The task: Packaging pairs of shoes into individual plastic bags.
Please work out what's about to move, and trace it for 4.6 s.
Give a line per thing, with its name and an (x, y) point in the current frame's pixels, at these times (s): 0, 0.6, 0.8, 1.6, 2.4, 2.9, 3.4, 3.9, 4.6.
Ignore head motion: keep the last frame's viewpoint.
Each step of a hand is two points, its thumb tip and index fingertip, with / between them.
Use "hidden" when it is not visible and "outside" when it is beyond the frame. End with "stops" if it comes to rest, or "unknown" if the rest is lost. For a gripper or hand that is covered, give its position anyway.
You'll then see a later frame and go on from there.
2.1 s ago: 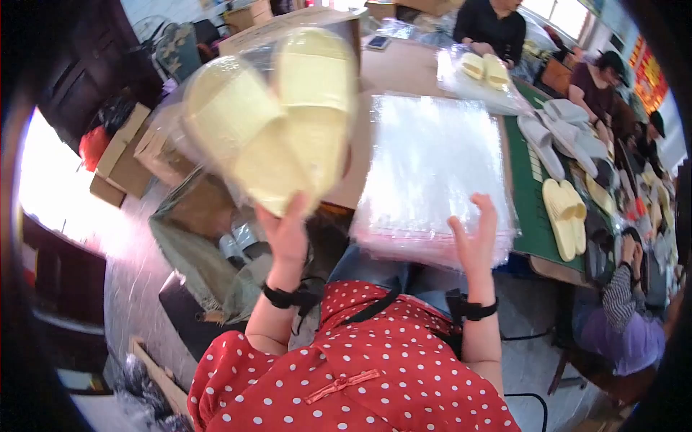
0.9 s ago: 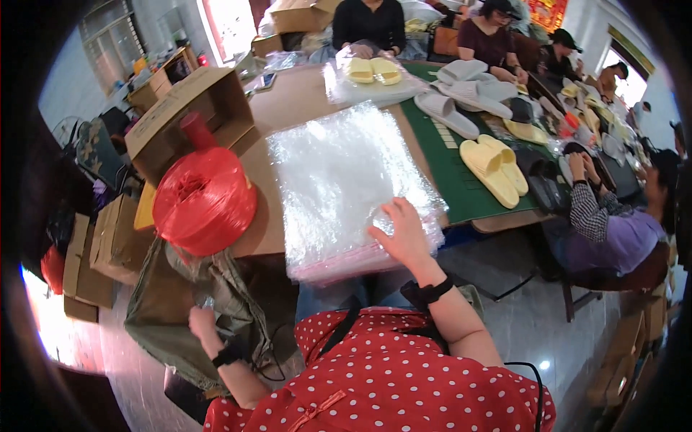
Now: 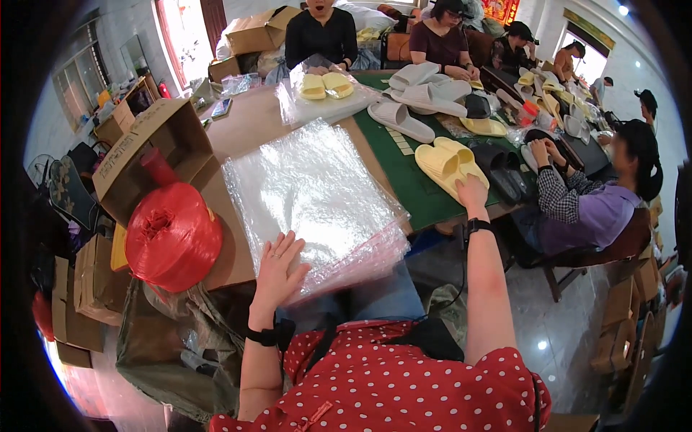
pair of yellow slippers: (451, 167) (423, 185) (427, 187) (315, 223) (430, 212) (428, 224) (415, 231) (407, 242) (357, 267)
clear plastic bag: (314, 203) (314, 203) (314, 203) (314, 203) (314, 203) (305, 211) (302, 212) stops
left hand: (307, 267)/(301, 242) (305, 268)/(300, 244) (308, 268)/(301, 243) (307, 267)/(303, 244) (325, 277)/(313, 239) (309, 251)/(305, 239) (327, 278)/(322, 245) (298, 240)/(310, 238) (316, 252)/(323, 228)
right hand: (454, 180)/(466, 177) (424, 186)/(433, 186) (432, 182)/(440, 187) (318, 220)/(329, 218) (441, 212)/(443, 219) (441, 230)/(441, 225) (430, 237)/(429, 228) (422, 251)/(422, 236) (361, 266)/(372, 264)

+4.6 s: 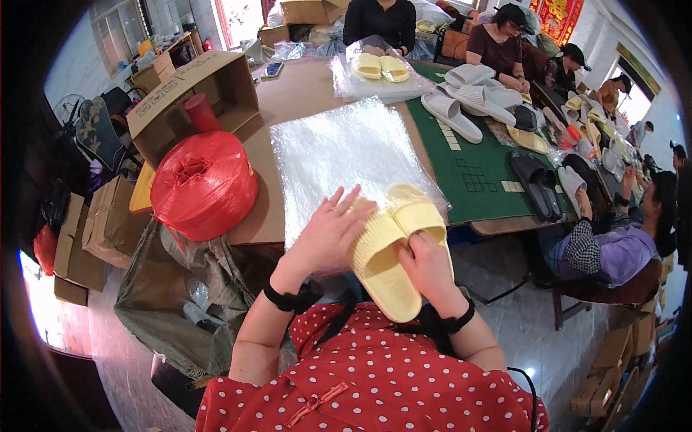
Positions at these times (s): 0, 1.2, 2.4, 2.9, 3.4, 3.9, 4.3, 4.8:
pair of yellow slippers: (397, 246) (355, 171) (355, 172) (356, 177) (357, 170) (354, 175) stops
left hand: (359, 223)/(370, 201) (347, 267)/(366, 249) (304, 232)/(294, 219) (302, 230)/(305, 234) (291, 214)/(296, 209) (301, 234)/(309, 227) (329, 216)/(334, 194) (337, 231)/(333, 200)
right hand: (399, 247)/(409, 247) (351, 194)/(363, 171) (431, 219)/(435, 214) (431, 213)/(427, 214) (439, 199)/(433, 197) (431, 212)/(426, 209) (376, 210)/(368, 192) (387, 217)/(397, 192)

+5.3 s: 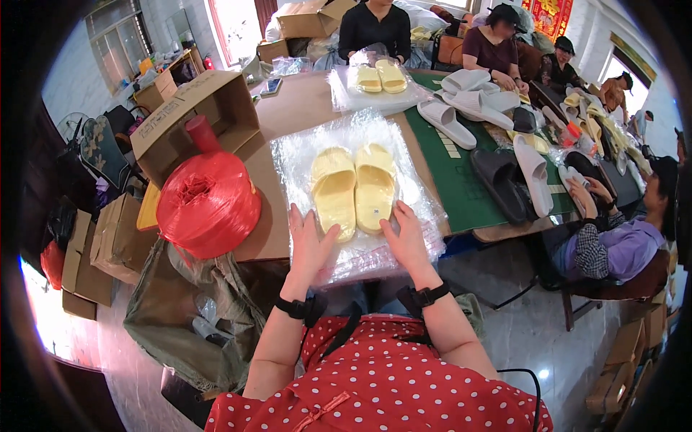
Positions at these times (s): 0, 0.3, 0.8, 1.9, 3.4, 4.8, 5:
pair of yellow slippers: (353, 191) (352, 188) (359, 156) (354, 184) hidden hidden hidden
clear plastic bag: (355, 188) (354, 184) (354, 150) (350, 179) hidden hidden hidden
left hand: (335, 228)/(310, 211) (337, 229)/(314, 206) (343, 235)/(314, 200) (354, 257)/(343, 228) (244, 280)/(239, 282) (343, 255)/(342, 233) (341, 256)/(342, 233)
right hand: (382, 223)/(394, 208) (383, 223)/(391, 205) (396, 221)/(417, 188) (373, 238)/(393, 213) (379, 238)/(391, 214) (525, 191)/(546, 188) (524, 196)/(541, 191)

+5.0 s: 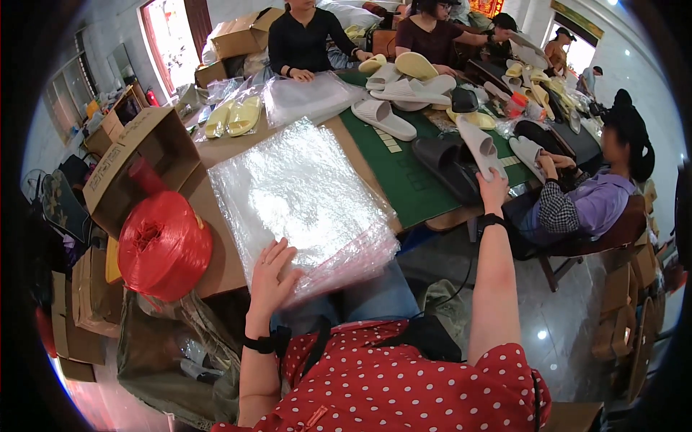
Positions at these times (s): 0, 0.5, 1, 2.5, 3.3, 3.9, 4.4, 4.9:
pair of light grey slippers: (480, 147) (475, 110) (317, 157) (286, 213) (288, 215) (290, 214) (304, 202) (402, 216)
right hand: (476, 175)/(493, 167) (480, 147)/(495, 139) (363, 172)/(375, 148) (322, 229)/(341, 201) (299, 227)/(312, 205) (293, 209)/(307, 206) (321, 198)/(333, 204) (415, 217)/(409, 219)

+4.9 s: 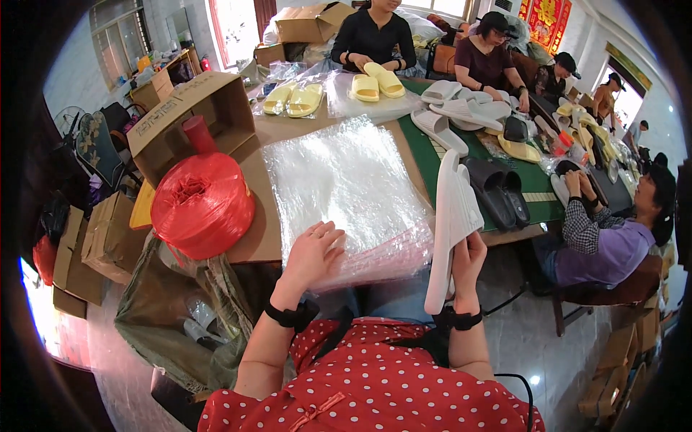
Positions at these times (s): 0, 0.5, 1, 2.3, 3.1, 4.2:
pair of light grey slippers: (454, 221) (412, 240) (376, 275) (384, 263) (371, 275) (351, 187)
left hand: (339, 249)/(341, 231) (327, 222)/(329, 214) (322, 219)/(327, 204) (340, 238)/(350, 218) (321, 223)/(328, 204) (318, 253)/(325, 226)
right hand: (458, 229)/(452, 229) (424, 261)/(422, 250) (386, 282)/(396, 280) (388, 264)/(398, 267) (376, 281)/(387, 281) (347, 187)/(353, 176)

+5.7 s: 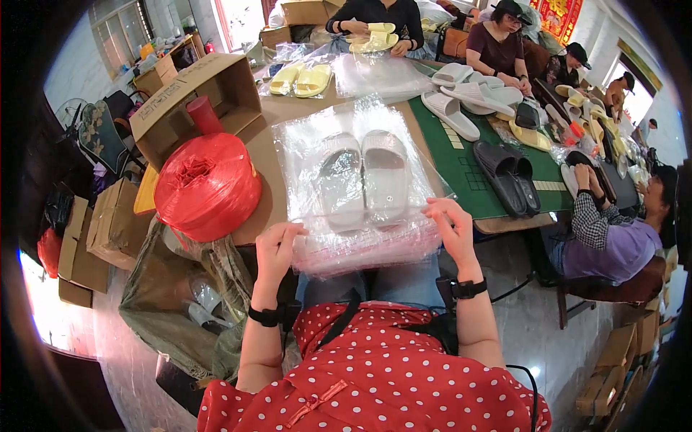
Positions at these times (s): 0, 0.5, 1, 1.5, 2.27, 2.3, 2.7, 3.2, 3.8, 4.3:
pair of light grey slippers: (363, 178) (363, 178) (363, 178) (363, 178) (363, 178) (363, 178) (363, 178) (374, 175) (386, 163) (367, 146)
clear plastic bag: (362, 178) (359, 175) (359, 170) (365, 170) (363, 171) (363, 170) (363, 172) (365, 172) (378, 164) (357, 142)
left hand: (294, 230)/(302, 230) (304, 208)/(298, 208) (355, 224)/(359, 199) (357, 228)/(357, 202) (351, 226)/(347, 199) (351, 226)/(347, 198) (345, 216)/(311, 193) (348, 211)/(321, 190) (358, 211)/(338, 182) (338, 232)/(326, 198)
right hand: (432, 214)/(428, 215) (419, 194)/(422, 198) (418, 199)/(426, 188) (365, 225)/(371, 196) (348, 230)/(356, 199) (352, 229)/(361, 198) (384, 215)/(406, 189) (385, 215)/(406, 189) (391, 216)/(417, 187) (408, 224)/(425, 197)

